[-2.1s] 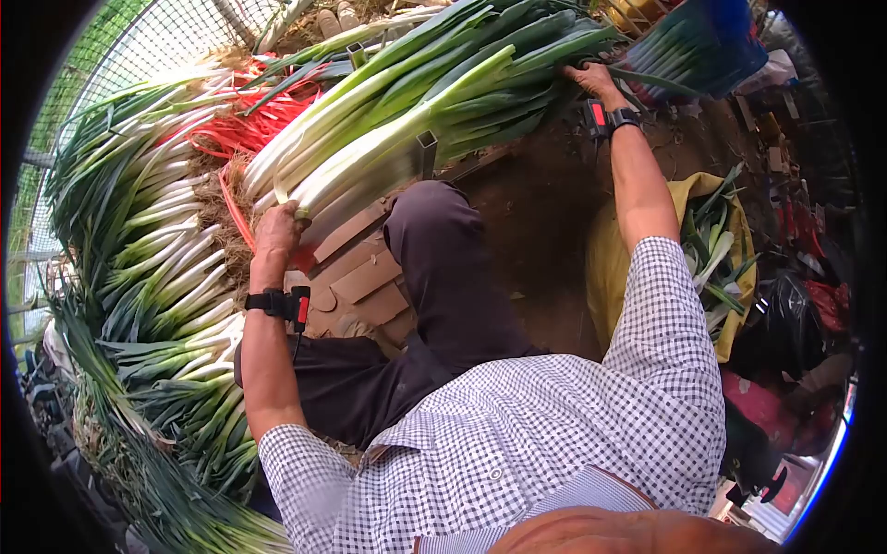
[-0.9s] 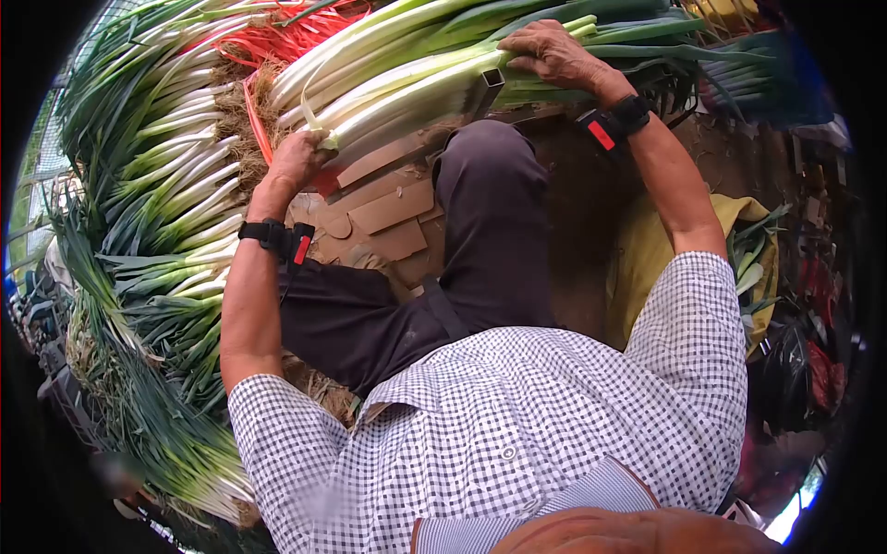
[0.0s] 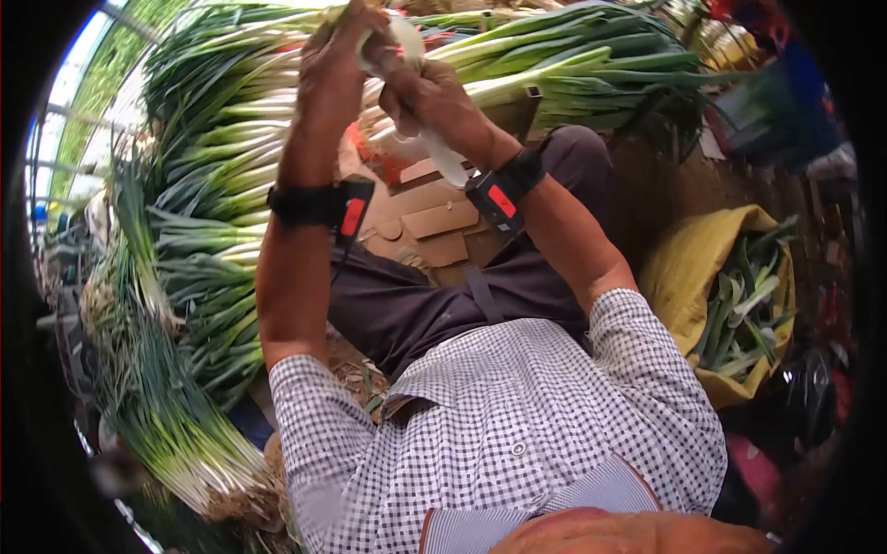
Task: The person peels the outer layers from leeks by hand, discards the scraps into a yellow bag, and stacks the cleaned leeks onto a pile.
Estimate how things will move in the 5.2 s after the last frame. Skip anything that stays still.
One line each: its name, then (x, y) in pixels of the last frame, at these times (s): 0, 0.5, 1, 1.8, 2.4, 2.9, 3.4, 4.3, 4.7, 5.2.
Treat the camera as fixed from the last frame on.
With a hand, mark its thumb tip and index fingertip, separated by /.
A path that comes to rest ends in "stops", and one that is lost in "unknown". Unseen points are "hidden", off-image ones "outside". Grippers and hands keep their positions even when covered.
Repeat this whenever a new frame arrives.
pale strip of leek skin: (413, 83) (778, 256) hidden hidden hidden hidden hidden hidden hidden hidden
long leek with green leaves: hidden hidden (286, 325) (287, 337) (248, 326) (233, 323) (239, 251) (232, 146) (288, 39) outside
left hand: (368, 43)/(380, 16) (726, 183)/(747, 167) (212, 223)/(217, 212) (324, 309)/(335, 315) (264, 307)/(265, 301) (288, 298)/(252, 306) (279, 253)/(251, 256) (255, 312)/(282, 310) (257, 279)/(262, 271) (246, 247)/(247, 243)
right hand: (384, 76)/(373, 98) (845, 264)/(831, 264) (740, 285)/(747, 290) (750, 172)/(756, 179) (355, 142)/(353, 136) (245, 253)/(239, 260) (221, 195)/(221, 183) outside/(272, 15) outside unknown

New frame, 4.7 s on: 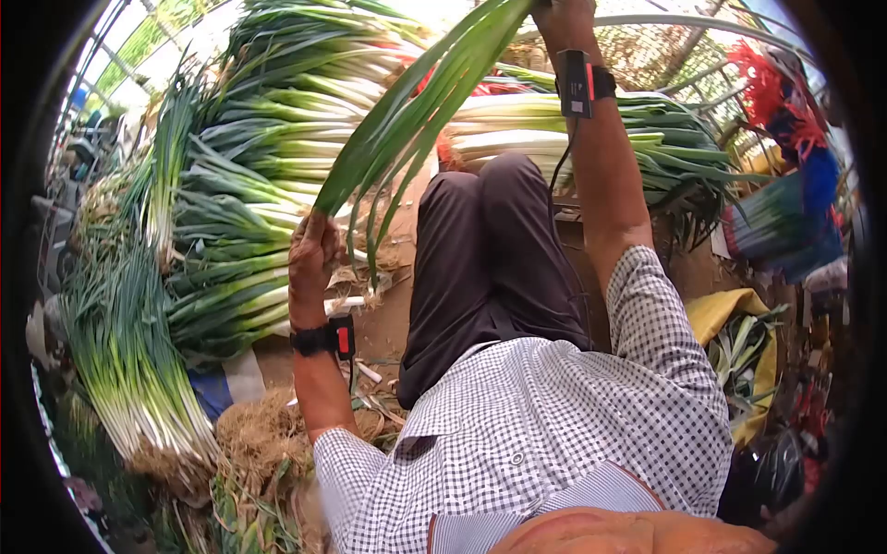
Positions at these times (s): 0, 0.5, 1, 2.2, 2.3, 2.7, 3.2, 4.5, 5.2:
long leek with green leaves: (492, 25) (574, 23) hidden (598, 170) (595, 170) (578, 174) (570, 180) (566, 165) (566, 165)
green leaf scrap: hidden hidden hidden hidden hidden hidden hidden (592, 119) (746, 250)
left hand: (321, 219)/(327, 215) (298, 199)/(298, 195) (480, 109)/(478, 105) (513, 154)/(519, 139) (512, 153)/(520, 139) (508, 148)/(516, 132) (499, 149)/(506, 146) (594, 94)/(606, 98) (525, 135)/(517, 130)

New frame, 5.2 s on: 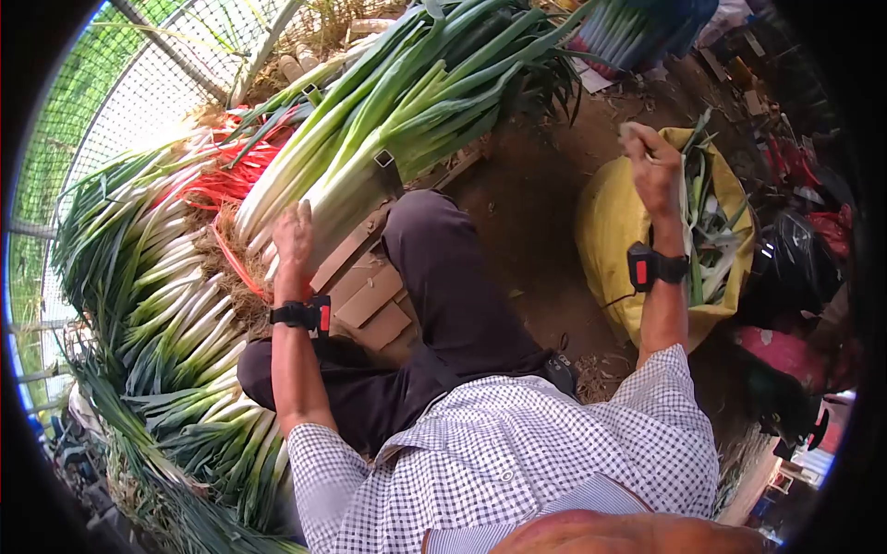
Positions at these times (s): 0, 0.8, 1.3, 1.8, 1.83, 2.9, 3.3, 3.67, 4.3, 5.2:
thick leek with curved white stem: hidden (279, 463) (279, 463) (290, 471) (289, 471) (271, 466) (265, 478) (240, 477) (200, 489) (190, 412)
left hand: (304, 204)/(297, 199) (311, 209)/(290, 216) (233, 462)/(231, 458) (294, 417)/(295, 417) (292, 416)/(293, 416) (283, 418)/(290, 416) (272, 449)/(270, 439) (223, 430)/(223, 419) (236, 448)/(230, 448) (250, 472)/(261, 455)
right hand: (625, 135)/(625, 129) (398, 92)/(397, 90) (369, 37)/(363, 37) (230, 245)/(225, 237) (233, 251)/(228, 244) (265, 262)/(261, 258) (265, 273)/(263, 267) (232, 394)/(197, 381) unknown

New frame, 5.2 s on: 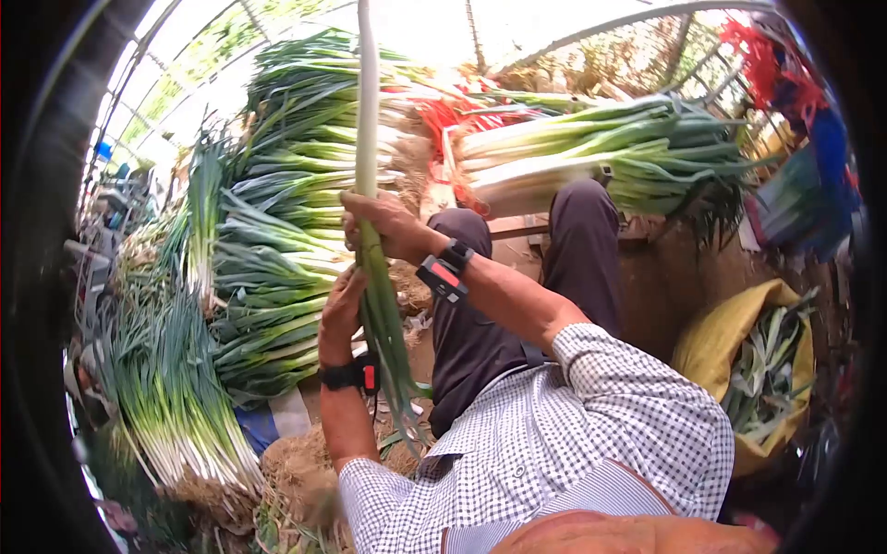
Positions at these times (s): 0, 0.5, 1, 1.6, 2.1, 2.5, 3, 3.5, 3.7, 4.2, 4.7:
thick leek with curved white stem: (367, 187) (500, 43) (590, 66) (578, 106) (571, 105) (582, 102) (585, 105) (588, 106) (587, 110) (582, 112) (568, 113)
left hand: (358, 270)/(376, 271) (396, 185)/(379, 171) (552, 166)/(553, 154) (498, 141)/(500, 131) (508, 120)/(508, 109) (515, 122)/(515, 113) (504, 123)/(498, 122) (499, 128)/(495, 127) (498, 130)/(496, 129) (497, 127)/(492, 124) (509, 124)/(503, 118)

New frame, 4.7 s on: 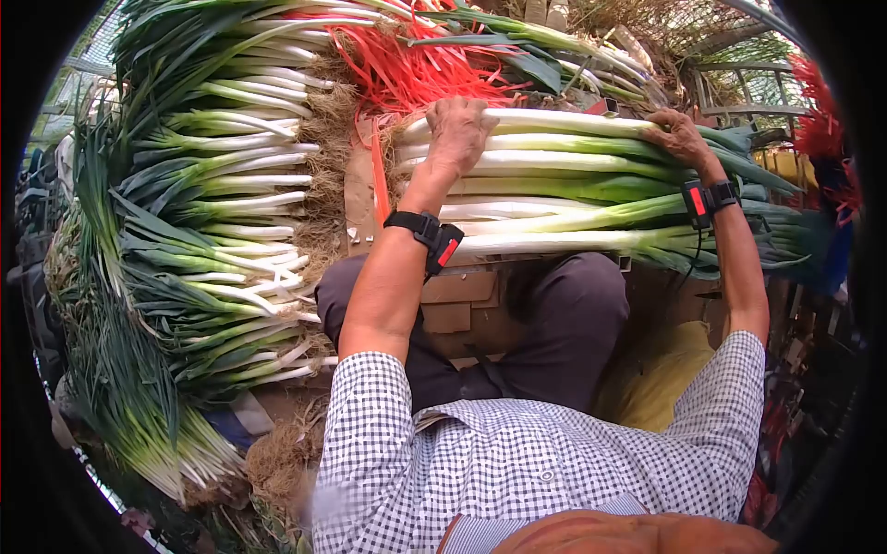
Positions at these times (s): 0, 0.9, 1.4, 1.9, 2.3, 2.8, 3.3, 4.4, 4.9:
thick leek with curved white stem: (596, 125) (603, 119) (604, 119) (605, 120) (597, 123) (594, 118) (556, 101) stops
left hand: (493, 121)/(483, 106) (479, 125)/(468, 113) (480, 125)/(467, 113) (477, 127)/(477, 118) (468, 120)/(459, 123) (517, 151)/(493, 112) (280, 288)/(266, 264) (313, 333)/(303, 328) (270, 320)/(275, 320)
right hand: (642, 133)/(647, 125) (662, 123)/(669, 107) (674, 132)/(675, 116) (661, 138)/(667, 114) (650, 132)/(655, 116) (653, 123)/(655, 108) (721, 139)/(714, 115) (448, 244)/(443, 232) (444, 252)/(446, 241)

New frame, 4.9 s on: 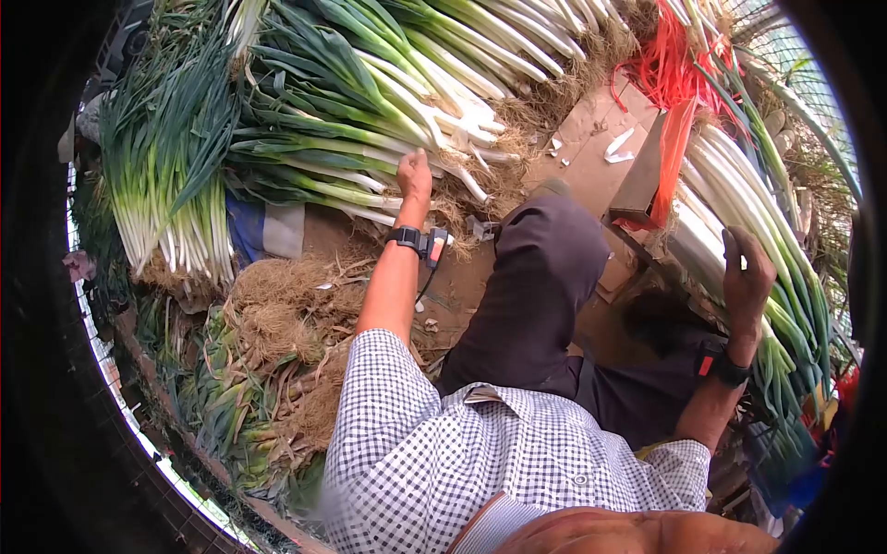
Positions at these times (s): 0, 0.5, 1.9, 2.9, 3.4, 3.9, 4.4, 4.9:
slender leek with bushy roots: (392, 87) (371, 79) (357, 109) (376, 69) (289, 86) (280, 92) (289, 75) (324, 173)
left hand: (425, 150)/(422, 156) (419, 144)/(416, 142) (487, 142)/(477, 125) (421, 82)/(423, 88) (302, 164)/(314, 158) (308, 178)/(320, 172) (319, 123)/(329, 130) (391, 217)/(404, 227)
right hand: (728, 237)/(733, 231) (727, 254)/(732, 249) (708, 268)/(712, 258) (709, 265)/(716, 251) (706, 275)/(712, 266) (704, 274)/(707, 263) (707, 282)/(712, 274) (709, 273)/(713, 268)

